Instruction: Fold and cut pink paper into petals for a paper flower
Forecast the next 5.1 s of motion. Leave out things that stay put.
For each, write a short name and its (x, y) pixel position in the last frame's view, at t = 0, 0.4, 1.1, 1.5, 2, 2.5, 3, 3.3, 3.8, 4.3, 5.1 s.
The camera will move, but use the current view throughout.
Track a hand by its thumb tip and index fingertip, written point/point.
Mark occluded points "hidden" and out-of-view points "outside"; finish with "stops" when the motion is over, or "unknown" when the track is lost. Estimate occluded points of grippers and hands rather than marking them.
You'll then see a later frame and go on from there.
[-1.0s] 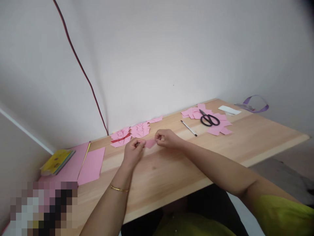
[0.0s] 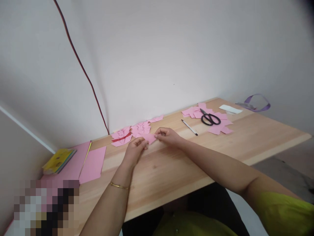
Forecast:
folded pink paper triangle: (150, 138) (148, 138) (155, 144) (156, 143) (154, 143) (155, 143) (152, 144) (149, 142) stops
left hand: (148, 140)/(148, 144) (147, 141)/(146, 143) (152, 145)/(150, 147) (151, 144)/(153, 145) (149, 142)/(151, 144) (151, 145)/(153, 147) (147, 143)/(148, 146) (143, 141)/(144, 144) (149, 143)/(151, 142) (144, 145)/(146, 145) (147, 142)/(149, 143)
right hand: (155, 137)/(156, 137) (153, 144)/(157, 143) (159, 128)/(159, 130) (152, 144)/(154, 144) (152, 143)/(152, 139) (154, 144)/(154, 144) (161, 137)/(159, 137) (163, 128)/(162, 128) (153, 141)/(153, 143) (153, 141)/(154, 142) (151, 142)/(151, 140)

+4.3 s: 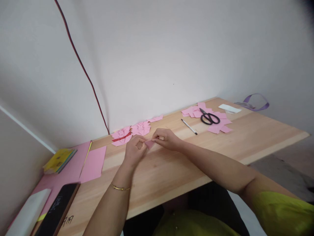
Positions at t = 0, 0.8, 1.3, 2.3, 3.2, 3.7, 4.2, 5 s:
folded pink paper triangle: (150, 144) (150, 141) (152, 141) (149, 142) (158, 132) (150, 138) (148, 141) (150, 139)
left hand: (144, 144)/(146, 144) (147, 141)/(149, 142) (144, 145)/(146, 146) (146, 139)/(145, 143) (144, 143)/(146, 145) (144, 139)/(144, 141) (143, 137)/(143, 142) (145, 139)/(143, 142)
right hand: (153, 140)/(154, 141) (151, 141)/(151, 140) (156, 135)/(157, 137) (153, 138)/(156, 139) (162, 123)/(164, 125) (155, 135)/(157, 133) (154, 138)/(157, 140) (156, 135)/(160, 138)

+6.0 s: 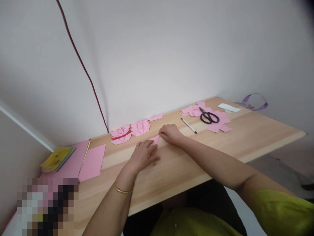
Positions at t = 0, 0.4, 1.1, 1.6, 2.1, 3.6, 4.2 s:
left hand: (159, 157)/(158, 147) (158, 157)/(158, 147) (158, 157)/(158, 147) (158, 158)/(158, 146) (153, 153)/(149, 149) (149, 145)/(147, 139) (150, 142)/(151, 142)
right hand: (160, 134)/(160, 135) (162, 133)/(162, 134) (157, 141)/(158, 137) (157, 142)/(158, 138) (154, 145)/(157, 139) (157, 144)/(158, 137) (153, 143)/(153, 144)

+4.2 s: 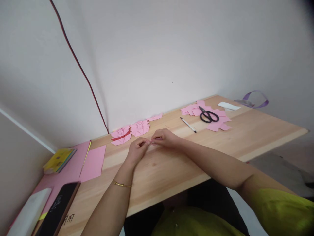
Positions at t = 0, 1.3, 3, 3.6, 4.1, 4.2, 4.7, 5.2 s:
folded pink paper triangle: (151, 141) (146, 137) (150, 140) (148, 133) (143, 135) (142, 135) (143, 135) (145, 136)
left hand: (150, 142)/(151, 142) (143, 138)/(142, 138) (146, 138)/(149, 142) (137, 135)/(141, 134) (144, 136)/(142, 133) (143, 136)/(139, 132) (144, 137)/(140, 130) (148, 138)/(145, 134)
right hand: (152, 143)/(153, 144) (154, 140)/(154, 140) (153, 138)/(158, 140) (153, 137)/(158, 141) (147, 146)/(152, 149) (150, 142)/(153, 143) (153, 137)/(151, 137) (149, 143)/(151, 147)

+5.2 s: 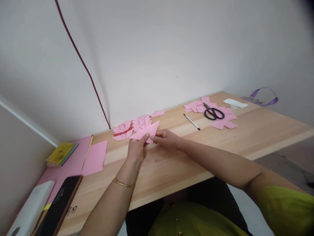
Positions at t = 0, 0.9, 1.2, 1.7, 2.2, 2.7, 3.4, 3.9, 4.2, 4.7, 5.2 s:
folded pink paper triangle: (147, 132) (148, 133) (148, 133) (149, 133) (152, 138) (156, 129) stops
left hand: (150, 134)/(147, 130) (151, 135)/(148, 132) (151, 135)/(148, 139) (151, 135)/(149, 138) (155, 141)/(153, 140) (146, 133)/(149, 138) (152, 138)/(151, 141) stops
right hand: (151, 139)/(153, 143) (152, 142)/(152, 144) (152, 141)/(153, 144) (152, 141)/(153, 145) (156, 130)/(155, 126) (160, 125)/(163, 131) (157, 129)/(158, 136) (157, 131)/(155, 135) stops

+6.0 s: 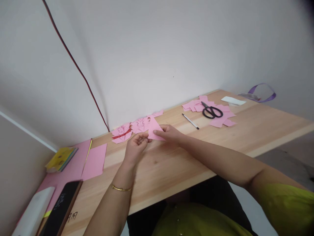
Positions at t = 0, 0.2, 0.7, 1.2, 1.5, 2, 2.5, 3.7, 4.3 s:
left hand: (149, 140)/(148, 136) (148, 139)/(148, 136) (149, 138)/(148, 139) (149, 138)/(149, 141) (148, 137)/(149, 137) (145, 135)/(149, 137) (152, 140)/(153, 141) (147, 137)/(146, 142) (149, 138)/(149, 144)
right hand: (155, 132)/(154, 136) (154, 132)/(156, 136) (154, 134)/(158, 137) (154, 138)/(152, 138) (154, 138)/(153, 138) (154, 136)/(153, 138) (155, 137)/(152, 140) (155, 130)/(160, 135) (158, 125)/(158, 130)

